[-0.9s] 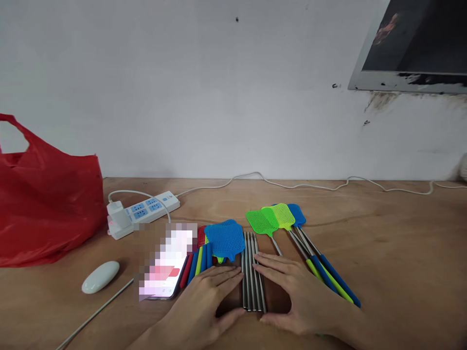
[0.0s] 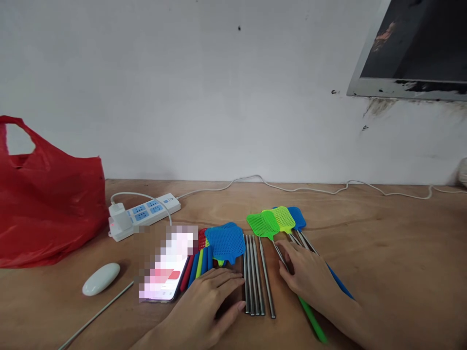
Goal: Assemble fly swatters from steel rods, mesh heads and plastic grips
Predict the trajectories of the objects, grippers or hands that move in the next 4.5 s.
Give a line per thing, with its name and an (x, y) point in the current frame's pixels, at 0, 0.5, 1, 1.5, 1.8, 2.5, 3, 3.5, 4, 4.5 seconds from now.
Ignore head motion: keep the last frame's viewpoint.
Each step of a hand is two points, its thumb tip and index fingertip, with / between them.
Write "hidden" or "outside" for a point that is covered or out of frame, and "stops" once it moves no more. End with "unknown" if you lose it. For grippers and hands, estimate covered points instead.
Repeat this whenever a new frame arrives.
green mesh swatter head: (263, 224) (265, 211) (249, 236) (238, 253) (237, 253) (206, 224) (216, 239) (219, 232) (222, 237) (224, 243)
green plastic grip: (314, 321) (324, 321) (340, 331) (339, 333) (342, 335) (347, 336) (347, 335) (347, 334) (339, 331) (337, 329)
steel rod: (281, 256) (289, 252) (296, 284) (296, 298) (297, 298) (302, 291) (303, 287) (303, 286) (300, 277) (298, 278)
blue mesh swatter head: (226, 242) (226, 242) (226, 242) (226, 242) (226, 242) (226, 242) (226, 242) (236, 246) (238, 250) (243, 251)
left hand: (242, 304)/(255, 285) (242, 303)/(252, 296) (221, 268)/(228, 266) (226, 257)/(225, 248) (229, 256)/(225, 260) (201, 237)/(198, 235) (209, 236)/(205, 230) (229, 269)/(232, 239) (223, 264)/(231, 252) (223, 263)/(236, 257)
right hand: (285, 261)/(275, 247) (284, 256)/(277, 236) (274, 256)/(278, 275) (265, 274)/(274, 295) (265, 275)/(278, 300) (270, 264)/(283, 292) (272, 258)/(282, 285) (271, 259)/(280, 286) (276, 248)/(281, 274) (275, 250)/(280, 275)

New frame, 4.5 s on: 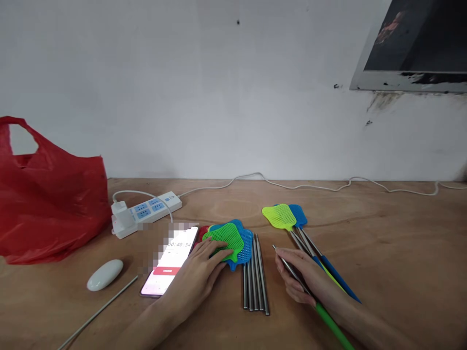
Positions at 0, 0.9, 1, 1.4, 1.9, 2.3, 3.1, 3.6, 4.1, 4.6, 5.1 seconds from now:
green mesh swatter head: (225, 240) (235, 242) stops
green plastic grip: (333, 326) (331, 324) (331, 324) (331, 324) (331, 323) (307, 314) (242, 270) (234, 268) (222, 261) (209, 256) (202, 256)
steel rod: (295, 274) (294, 273) (295, 272) (294, 272) (297, 271) (299, 261) (275, 253) (283, 248) (287, 256) (284, 262) (282, 270)
blue mesh swatter head: (243, 248) (249, 252) (249, 251) (249, 241) (251, 241) stops
left hand: (224, 260)/(236, 254) (231, 280)/(247, 266) (232, 281)/(246, 273) (234, 285)/(245, 265) (230, 279)/(246, 264) (234, 281)/(248, 275) (233, 275)/(233, 287) (228, 277)/(231, 277) (221, 269)/(228, 254) (216, 253)/(216, 236) (209, 249)/(207, 237)
right hand: (274, 247)/(280, 272) (275, 245)/(281, 270) (275, 245)/(281, 269) (275, 246)/(281, 271) (280, 241)/(283, 266) (292, 233)/(288, 248) (284, 243)/(278, 246) (308, 230)/(305, 236) (303, 231)/(300, 239) (298, 231)/(296, 241) (295, 233)/(293, 242)

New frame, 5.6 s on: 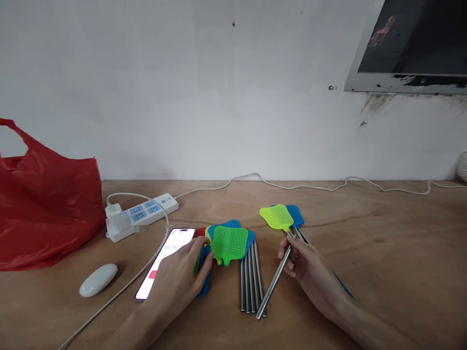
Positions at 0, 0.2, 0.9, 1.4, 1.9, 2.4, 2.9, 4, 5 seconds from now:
steel rod: (276, 279) (264, 274) (287, 289) (284, 294) (309, 295) (316, 294) (320, 296) (264, 272) (264, 272)
left hand: (210, 253)/(209, 247) (220, 267)/(220, 273) (225, 278)/(225, 288) (226, 280)/(225, 291) (226, 280)/(226, 292) (227, 281)/(226, 294) (226, 281)/(226, 294) (227, 283)/(227, 293) (233, 300)/(233, 306)
right hand: (287, 234)/(282, 246) (285, 236)/(279, 247) (274, 248)/(271, 233) (271, 250)/(272, 240) (275, 246)/(273, 240) (275, 245)/(273, 242) (280, 238)/(283, 239) (271, 269)/(264, 251) (283, 270)/(279, 269)

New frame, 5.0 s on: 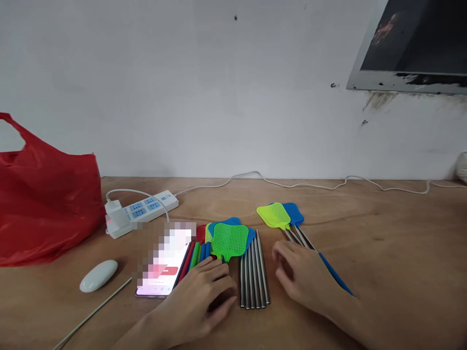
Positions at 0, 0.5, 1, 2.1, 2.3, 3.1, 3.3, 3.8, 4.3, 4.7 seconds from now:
blue mesh swatter head: (293, 213) (293, 213) (287, 213) (276, 192) (257, 208) (289, 205) (297, 207) (312, 212) (325, 199) (290, 203)
blue plastic grip: (336, 274) hidden hidden (330, 306) (348, 322) (287, 308) (264, 294) (242, 283) (228, 276) (211, 266)
steel rod: (306, 239) (303, 238) (301, 236) (298, 235) (291, 252) (288, 250) (281, 247) (277, 248) (295, 248) (293, 272)
lime yellow fly swatter: (291, 238) (294, 243) (292, 251) (282, 253) stops
left hand: (233, 296)/(234, 302) (231, 292)/(233, 301) (231, 291)/(233, 301) (231, 289)/(232, 301) (231, 288)/(233, 298) (230, 290)/(242, 290) (235, 290)/(240, 299) (236, 293)/(227, 310) (227, 280)/(214, 302) (218, 264)/(200, 286)
right hand: (283, 267)/(279, 266) (297, 245)/(295, 241) (303, 240)/(303, 237) (293, 236)/(290, 221) (284, 247)/(276, 231) (283, 229)/(286, 239) (282, 231)/(282, 240) (284, 238)/(281, 242) (305, 220)/(305, 225) (285, 230)/(282, 238)

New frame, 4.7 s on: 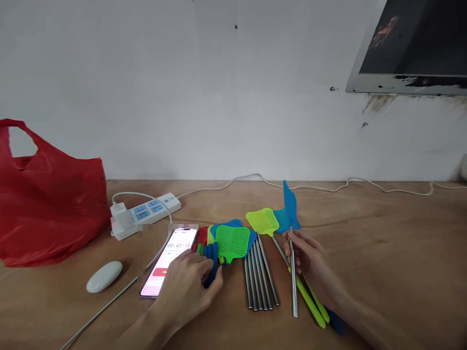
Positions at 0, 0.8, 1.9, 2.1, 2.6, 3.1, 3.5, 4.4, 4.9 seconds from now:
blue mesh swatter head: (290, 205) (239, 252) (223, 235) (233, 250) (246, 247) (229, 237) (224, 239) (230, 240) (231, 241)
blue plastic grip: (213, 266) (215, 276) stops
steel rod: (293, 273) (319, 310) (323, 295) (319, 289) (317, 288) (316, 288) (317, 286) (316, 287) (291, 265)
left hand: (220, 266)/(203, 287) (225, 254)/(215, 275) (209, 234)/(202, 251) (219, 243)/(210, 265) (219, 246)/(225, 239) (217, 243)/(221, 238) (217, 248)/(218, 250) (230, 275)/(236, 260) (232, 280)/(242, 254)
right hand: (286, 232)/(284, 240) (269, 271)/(278, 302) (277, 247)/(279, 269) (280, 244)/(267, 250) (278, 246)/(265, 246) (279, 249)/(264, 245) (285, 236)/(272, 253) (280, 238)/(270, 259) (297, 228)/(290, 250)

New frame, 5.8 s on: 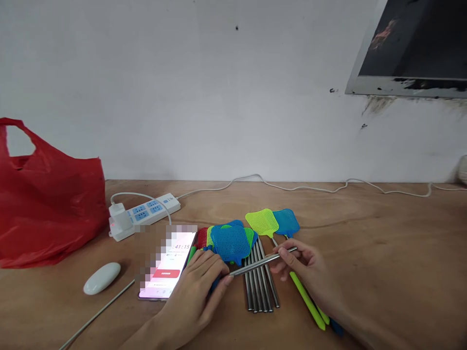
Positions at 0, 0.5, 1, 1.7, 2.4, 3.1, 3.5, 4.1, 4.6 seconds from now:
steel rod: (264, 262) (263, 273) (265, 260) (253, 267) (256, 276) (290, 276) (274, 279) stops
lime yellow fly swatter: (277, 245) (277, 245) (277, 245) (277, 245) (277, 245) (277, 245) (277, 245) (282, 253) (293, 258)
left hand: (228, 274)/(228, 288) (234, 291)/(225, 306) (229, 282)/(221, 304) (228, 286)/(219, 304) (236, 294)/(227, 312) (237, 290)/(246, 272) (238, 291)/(245, 271) (237, 293)/(244, 281) (235, 290)/(245, 276)
right hand: (277, 250)/(274, 256) (275, 266)/(276, 266) (294, 236)/(293, 243) (287, 247)/(284, 249) (279, 253)/(269, 263) (278, 247)/(276, 228) (276, 261)/(269, 262) (285, 258)/(277, 246) (286, 252)/(278, 233)

